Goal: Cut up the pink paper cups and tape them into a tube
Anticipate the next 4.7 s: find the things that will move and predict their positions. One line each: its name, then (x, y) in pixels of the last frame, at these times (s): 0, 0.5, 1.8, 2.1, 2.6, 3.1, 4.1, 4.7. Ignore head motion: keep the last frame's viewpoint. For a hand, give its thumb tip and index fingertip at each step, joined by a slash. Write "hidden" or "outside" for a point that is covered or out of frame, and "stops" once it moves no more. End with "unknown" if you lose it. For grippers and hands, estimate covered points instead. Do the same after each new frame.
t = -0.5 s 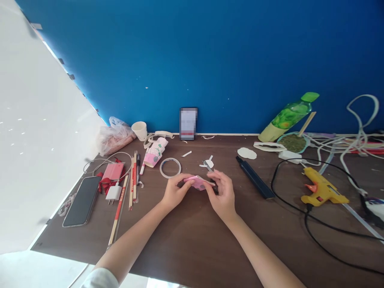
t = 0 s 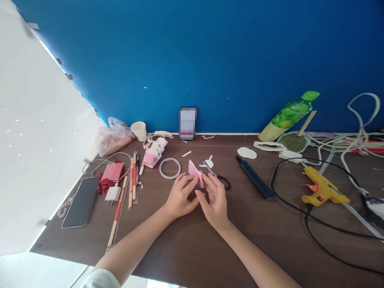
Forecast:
flattened pink paper cup piece: (196, 174) (198, 181) stops
left hand: (199, 191)/(201, 178) (192, 185)/(198, 182) (191, 186)/(199, 184) stops
right hand: (201, 190)/(209, 174) (204, 188)/(202, 180) (205, 183)/(209, 167) (204, 184)/(208, 170) (204, 184)/(207, 172) (203, 183)/(207, 173) (204, 183)/(206, 182) (204, 186)/(201, 184)

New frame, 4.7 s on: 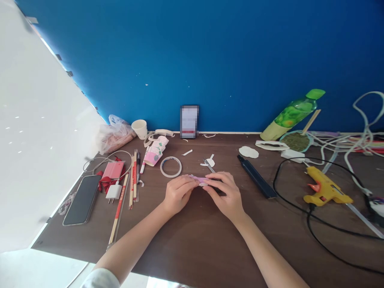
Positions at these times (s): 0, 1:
left hand: (192, 185)/(199, 185) (199, 189)/(203, 182)

